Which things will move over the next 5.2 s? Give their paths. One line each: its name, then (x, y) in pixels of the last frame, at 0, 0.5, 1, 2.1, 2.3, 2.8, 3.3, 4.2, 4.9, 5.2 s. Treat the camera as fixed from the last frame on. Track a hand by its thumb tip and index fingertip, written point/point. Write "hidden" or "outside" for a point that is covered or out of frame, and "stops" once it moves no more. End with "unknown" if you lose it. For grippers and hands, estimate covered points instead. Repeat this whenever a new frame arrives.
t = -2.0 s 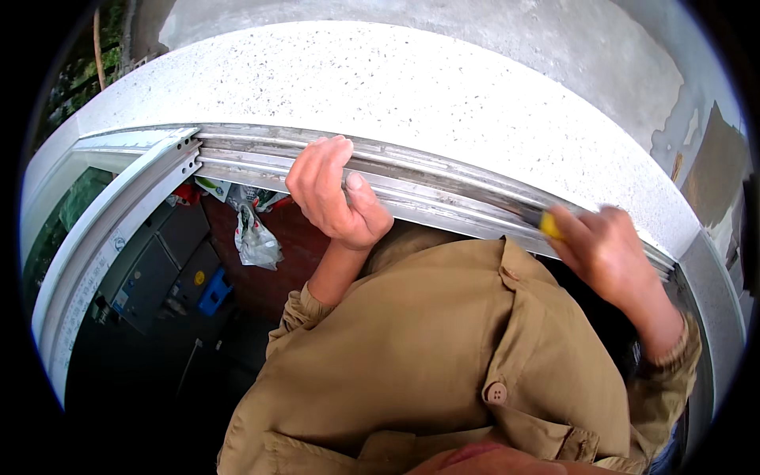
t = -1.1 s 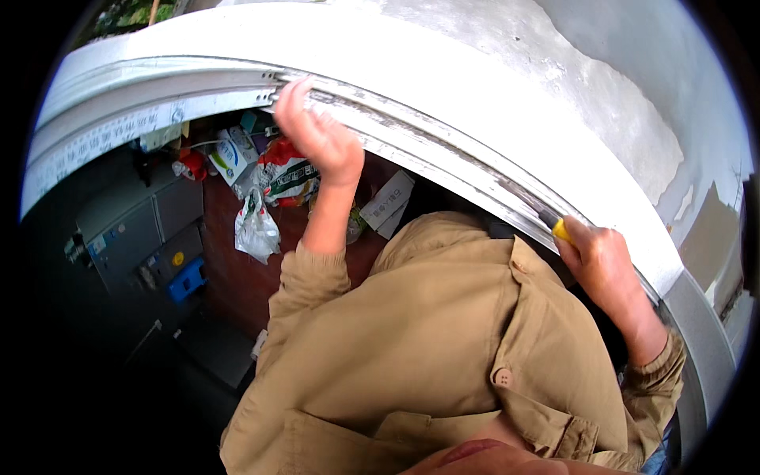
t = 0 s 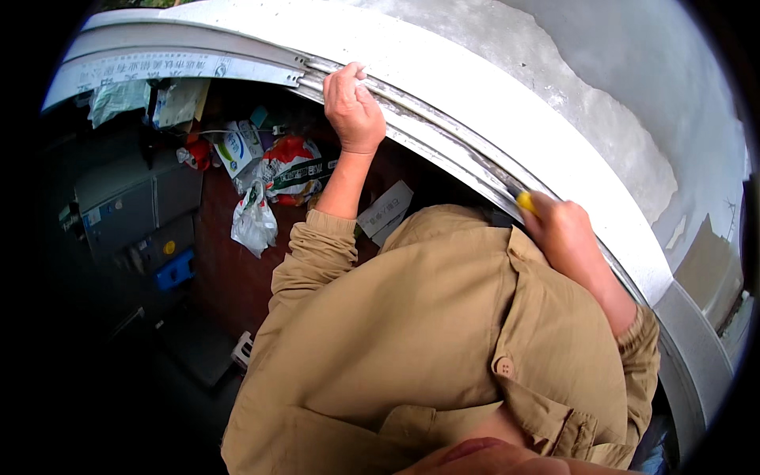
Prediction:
yellow-handled screwdriver: (520, 196) (479, 162) (513, 180) (510, 176) (554, 220) (565, 219) (573, 232) (497, 188) (582, 275) (543, 235)
left hand: (362, 85)/(363, 65) (361, 77)/(367, 63) (359, 79)/(364, 65) (360, 81)/(365, 66) (361, 83)/(365, 67) (364, 81)/(370, 66) (364, 86)/(368, 69) (368, 84)/(377, 65) (444, 106)/(455, 90) (501, 176)/(538, 164)
right hand: (521, 211)/(532, 210) (494, 182)/(506, 183) (517, 192)/(527, 196) (517, 188)/(530, 195) (558, 234)/(568, 239) (571, 225)/(583, 232) (576, 243)/(581, 241) (503, 206)/(512, 198) (581, 287)/(585, 283) (546, 253)/(553, 246)

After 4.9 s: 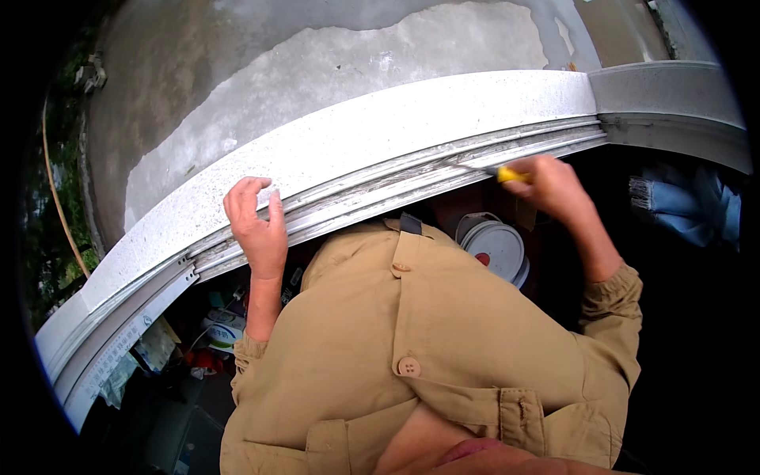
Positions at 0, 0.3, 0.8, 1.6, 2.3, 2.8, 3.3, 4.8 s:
yellow-handled screwdriver: (500, 172) (434, 188) (577, 159) (569, 161) (562, 168) (604, 183) (590, 194) (576, 182)
left hand: (275, 197)/(267, 183) (359, 191)/(366, 155) (396, 183)/(424, 132) (508, 146)/(531, 117) (516, 137)/(557, 130) (514, 137)/(567, 137) (524, 142)/(536, 139) (508, 144)/(512, 141)
right hand: (507, 182)/(510, 174) (451, 196)/(452, 184) (585, 169)/(586, 156) (577, 176)/(576, 179) (568, 186)/(567, 190) (607, 193)/(609, 193) (591, 205)/(595, 201) (576, 193)/(580, 188)

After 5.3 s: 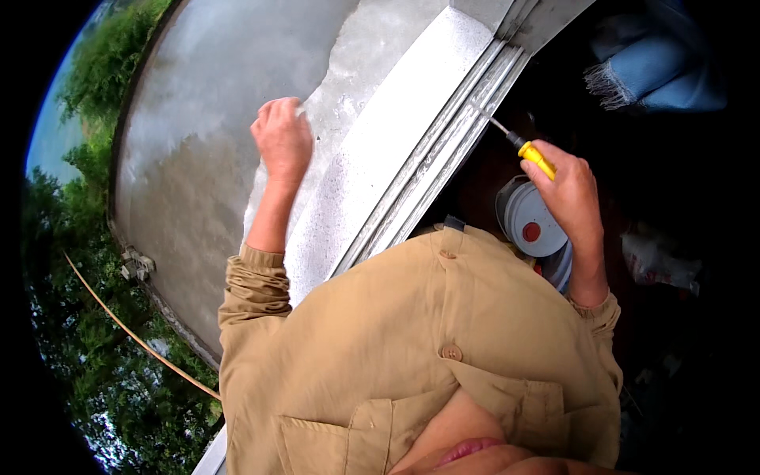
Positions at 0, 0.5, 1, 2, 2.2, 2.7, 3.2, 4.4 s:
yellow-handled screwdriver: (522, 147) (540, 88) (502, 143) (508, 124) (515, 92) (506, 117) (529, 92) (488, 157)
left hand: (296, 113)/(293, 107) (427, 178)/(449, 147) (439, 174)/(452, 142) (442, 174)/(451, 142) (445, 175)/(454, 142) (445, 175)/(452, 138) (447, 173)/(453, 140) (447, 168)/(457, 130)
right hand: (528, 162)/(535, 146) (550, 90)/(555, 93) (516, 163)/(519, 165) (529, 124)/(532, 129) (526, 87)/(531, 92) (522, 103)/(529, 102) (539, 90)/(547, 95) (512, 159)/(515, 162)

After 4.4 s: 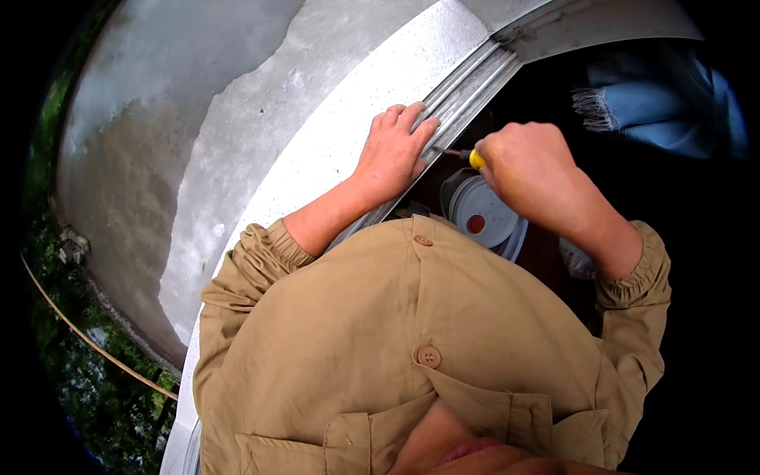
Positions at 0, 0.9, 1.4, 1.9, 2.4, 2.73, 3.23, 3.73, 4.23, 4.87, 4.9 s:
yellow-handled screwdriver: (473, 157) (545, 154) (525, 144) (521, 147) (485, 78) (511, 56) (465, 28) (481, 9) (391, 109) (357, 145) (360, 134)
left hand: (418, 159)/(437, 122) (393, 77)/(396, 69) (415, 154)/(440, 136) (393, 102)/(399, 98) (306, 118)/(296, 128) (284, 149)/(278, 140) (265, 157)/(262, 149) (254, 159)/(251, 153) (253, 162)/(252, 154) (267, 156)/(265, 148) (267, 156)/(265, 147)
right hand: (498, 163)/(499, 165) (556, 171)/(556, 152) (536, 158)/(536, 143) (531, 160)/(530, 145) (499, 84)/(501, 77) (530, 64)/(525, 42) outside outside/(471, 1) (371, 110)/(384, 107) (339, 132)/(356, 132) (334, 137)/(351, 136)

